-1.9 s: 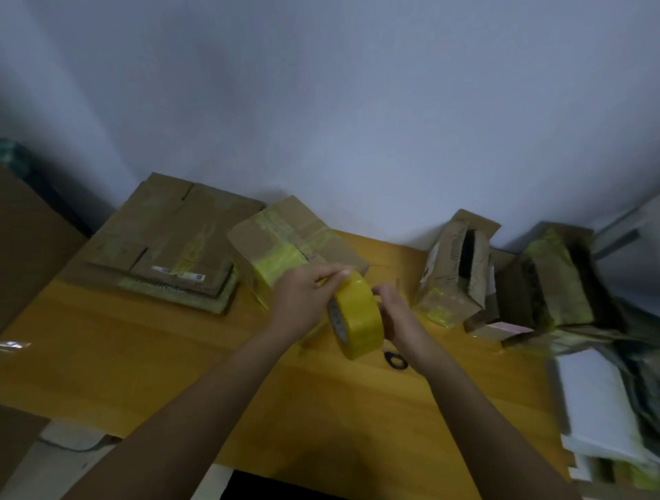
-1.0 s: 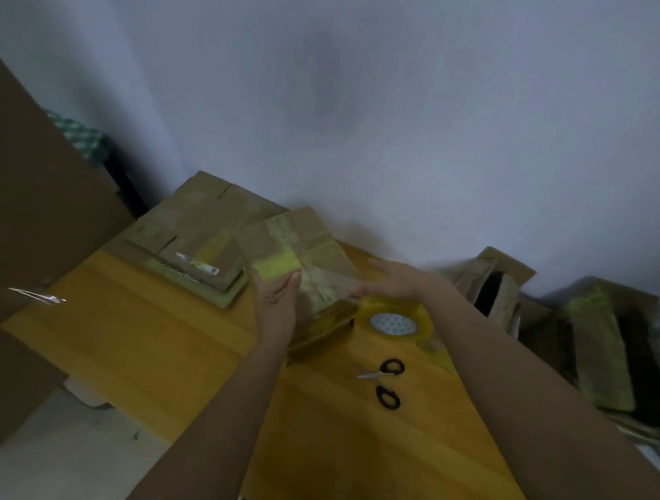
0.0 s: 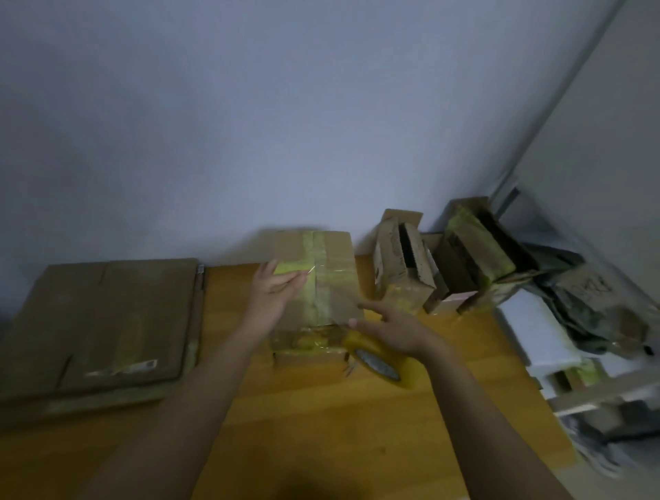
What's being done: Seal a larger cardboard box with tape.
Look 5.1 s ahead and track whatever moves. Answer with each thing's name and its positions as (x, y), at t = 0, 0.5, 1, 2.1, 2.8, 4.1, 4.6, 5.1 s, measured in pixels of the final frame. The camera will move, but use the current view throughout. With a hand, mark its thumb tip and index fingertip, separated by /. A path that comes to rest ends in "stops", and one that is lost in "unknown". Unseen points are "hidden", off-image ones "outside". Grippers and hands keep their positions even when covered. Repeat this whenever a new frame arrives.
yellow packing tape roll: (383, 360) (387, 351) (402, 336) (433, 346) (407, 332) (396, 336) (394, 335) (387, 336)
left hand: (304, 274)/(308, 265) (288, 272)/(286, 298) (291, 276)/(282, 271) (329, 269)/(330, 283) (257, 307)/(260, 317) (265, 312)/(268, 324) (253, 320)/(247, 328) (313, 288)/(295, 262)
right hand: (349, 317)/(356, 300) (348, 312)/(351, 303) (362, 306)/(363, 295) (402, 315)/(406, 321) (381, 306)/(385, 303) (364, 312)/(374, 311) (362, 312)/(370, 310) (357, 314)/(363, 314)

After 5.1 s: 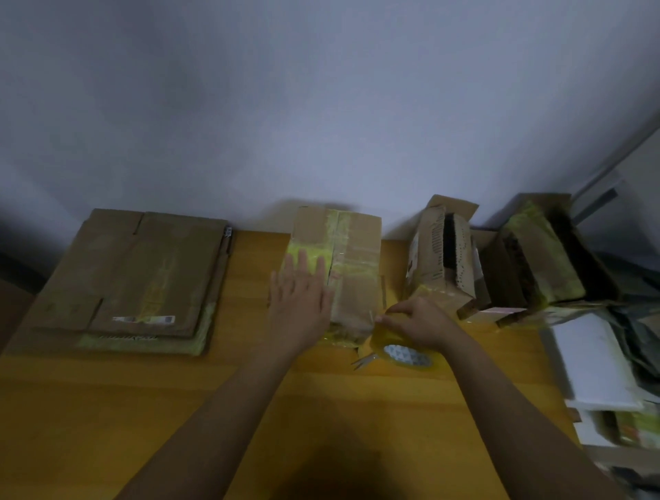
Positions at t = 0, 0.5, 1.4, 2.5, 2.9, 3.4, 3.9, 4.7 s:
yellow packing tape roll: (405, 346) (411, 346) (385, 398) (376, 392) (346, 380) (312, 372) (307, 371) (301, 366)
large taped cardboard box: (332, 274) (327, 272) (371, 262) (375, 269) (380, 267) (373, 267) stops
black-handled scissors: (367, 358) (367, 358) (367, 358) (367, 358) (367, 358) (367, 358) (374, 360) (352, 336)
left hand: (329, 282)/(314, 249) (365, 308)/(344, 265) (354, 292)/(374, 256) (383, 385)/(363, 352) (349, 375)/(337, 348) (321, 356)/(326, 334) (314, 359)/(321, 337) (304, 364)/(311, 343)
right hand: (375, 316)/(384, 314) (399, 324)/(398, 324) (381, 361)/(373, 350) (381, 312)/(368, 264) (364, 313)/(363, 265) (395, 332)/(388, 322) (387, 361)/(389, 350) (343, 353)/(372, 349)

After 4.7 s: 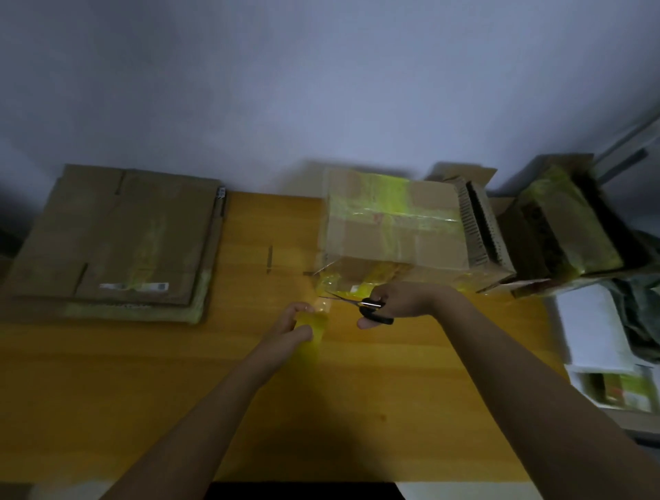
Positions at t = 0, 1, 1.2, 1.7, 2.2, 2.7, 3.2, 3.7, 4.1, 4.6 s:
yellow packing tape roll: (308, 336) (291, 355) (289, 354) (283, 334) (276, 333) (273, 249) (297, 233) (294, 267) (418, 358) (488, 378)
large taped cardboard box: (392, 232) (392, 232) (392, 232) (392, 232) (384, 229) (382, 228) (381, 230) (376, 234) stops
black-handled scissors: (363, 305) (362, 294) (367, 307) (363, 322) stops
left hand: (311, 334)/(318, 313) (292, 347)/(304, 325) (292, 346)/(303, 325) (284, 332)/(296, 309) (275, 323)/(289, 304) (268, 232)/(260, 208) (292, 202)/(290, 189) (287, 252)/(282, 222) (401, 335)/(405, 305) (470, 338)/(466, 314)
right hand: (353, 323)/(382, 318) (356, 315)/(384, 298) (369, 326)/(384, 302) (367, 280)/(364, 269) (349, 269)/(333, 227) (419, 234)/(465, 220) (433, 231)/(470, 218) (294, 277)/(284, 274) (425, 363)/(428, 370) (485, 404)/(488, 389)

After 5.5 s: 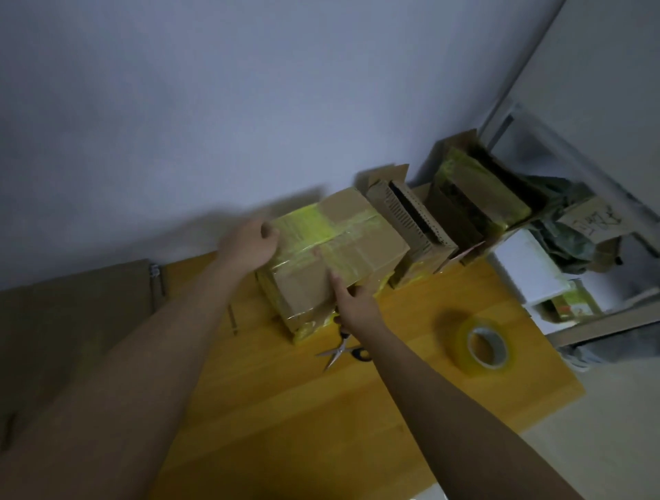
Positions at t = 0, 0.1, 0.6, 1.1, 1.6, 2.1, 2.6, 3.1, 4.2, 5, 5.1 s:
large taped cardboard box: (330, 258) (330, 262) (411, 340) (459, 327) (462, 328) (458, 323) (460, 328) (455, 325) (462, 323) (460, 322) (457, 323)
left hand: (274, 228)/(270, 238) (271, 236)/(270, 239) (370, 311)/(369, 320) (415, 344)/(409, 318) (422, 382)/(418, 327) (422, 377)/(418, 329) (447, 381)/(426, 340) (429, 394)/(407, 354) (437, 384)/(422, 338) (424, 360)/(403, 343) (417, 352)/(399, 341)
right hand: (332, 266)/(337, 289) (345, 270)/(351, 288) (469, 335)/(461, 346) (539, 372)/(519, 356) (524, 403)/(510, 371) (506, 398)/(509, 395) (517, 389)/(525, 376) (507, 396)/(516, 382) (517, 410)/(497, 417) (494, 394)/(516, 393) (494, 406)/(508, 389)

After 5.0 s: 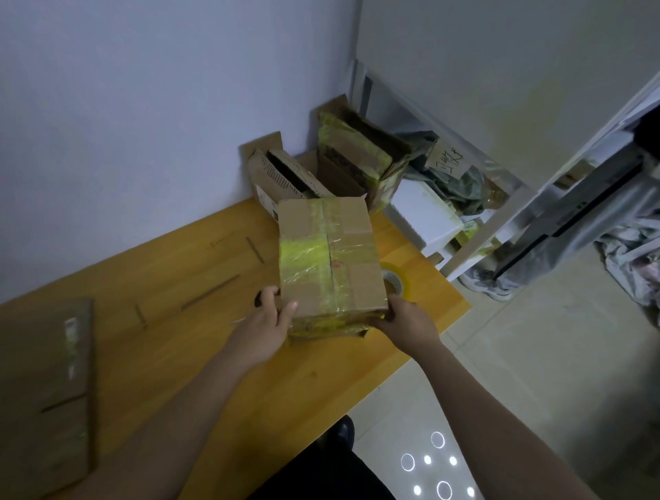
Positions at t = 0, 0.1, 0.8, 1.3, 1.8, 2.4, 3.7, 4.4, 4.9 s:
yellow packing tape roll: (393, 282) (393, 282) (393, 282) (393, 282) (393, 282) (393, 282) (382, 278) (331, 253) (295, 284)
large taped cardboard box: (330, 265) (326, 266) (271, 274) (205, 239) (238, 242) (225, 223) stops
left hand: (294, 302)/(282, 294) (288, 297)/(279, 294) (192, 280)/(186, 270) (137, 199)/(112, 200) (197, 201)/(185, 197) (189, 234)/(169, 222) (363, 252)/(368, 250) (301, 226)/(304, 231) (212, 227)/(202, 241)
right hand: (367, 318)/(384, 313) (359, 326)/(377, 312) (323, 212)/(333, 211) (274, 234)/(275, 230) (253, 229)/(261, 236) (273, 237)/(274, 223) (393, 301)/(388, 282) (336, 263)/(333, 250) (284, 271)/(288, 264)

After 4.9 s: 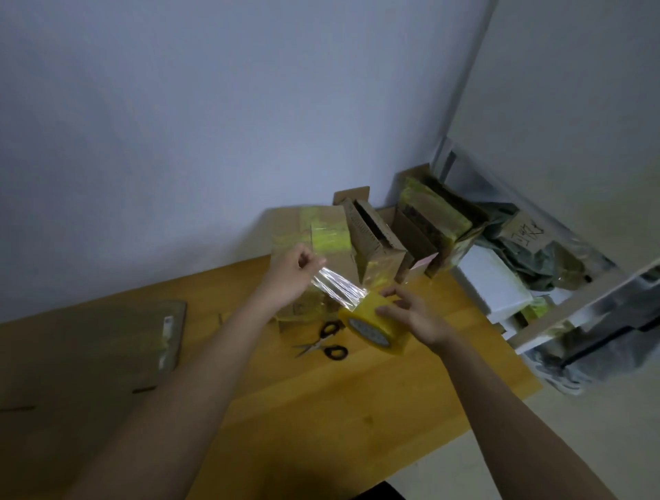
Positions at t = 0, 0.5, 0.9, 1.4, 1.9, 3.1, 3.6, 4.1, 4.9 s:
yellow packing tape roll: (376, 323) (377, 325) (407, 301) (400, 286) (393, 287) (385, 294) (385, 298) (385, 297) (346, 313)
large taped cardboard box: (312, 260) (312, 260) (312, 260) (312, 260) (312, 260) (312, 260) (312, 260) (313, 256) (291, 252)
left hand: (327, 259)/(317, 268) (284, 244)/(274, 254) (257, 261)/(251, 270) (266, 274)/(260, 287) (263, 274)/(252, 289) (266, 270)/(266, 267) (284, 271)/(261, 252) (343, 274)/(328, 261) (317, 277)/(318, 266)
right hand: (374, 308)/(377, 302) (365, 296)/(376, 300) (363, 282)/(390, 290) (367, 270)/(375, 277) (361, 275)/(373, 279) (356, 279)/(366, 284) (358, 280)/(366, 285) (358, 280)/(365, 288) (341, 311)/(335, 300)

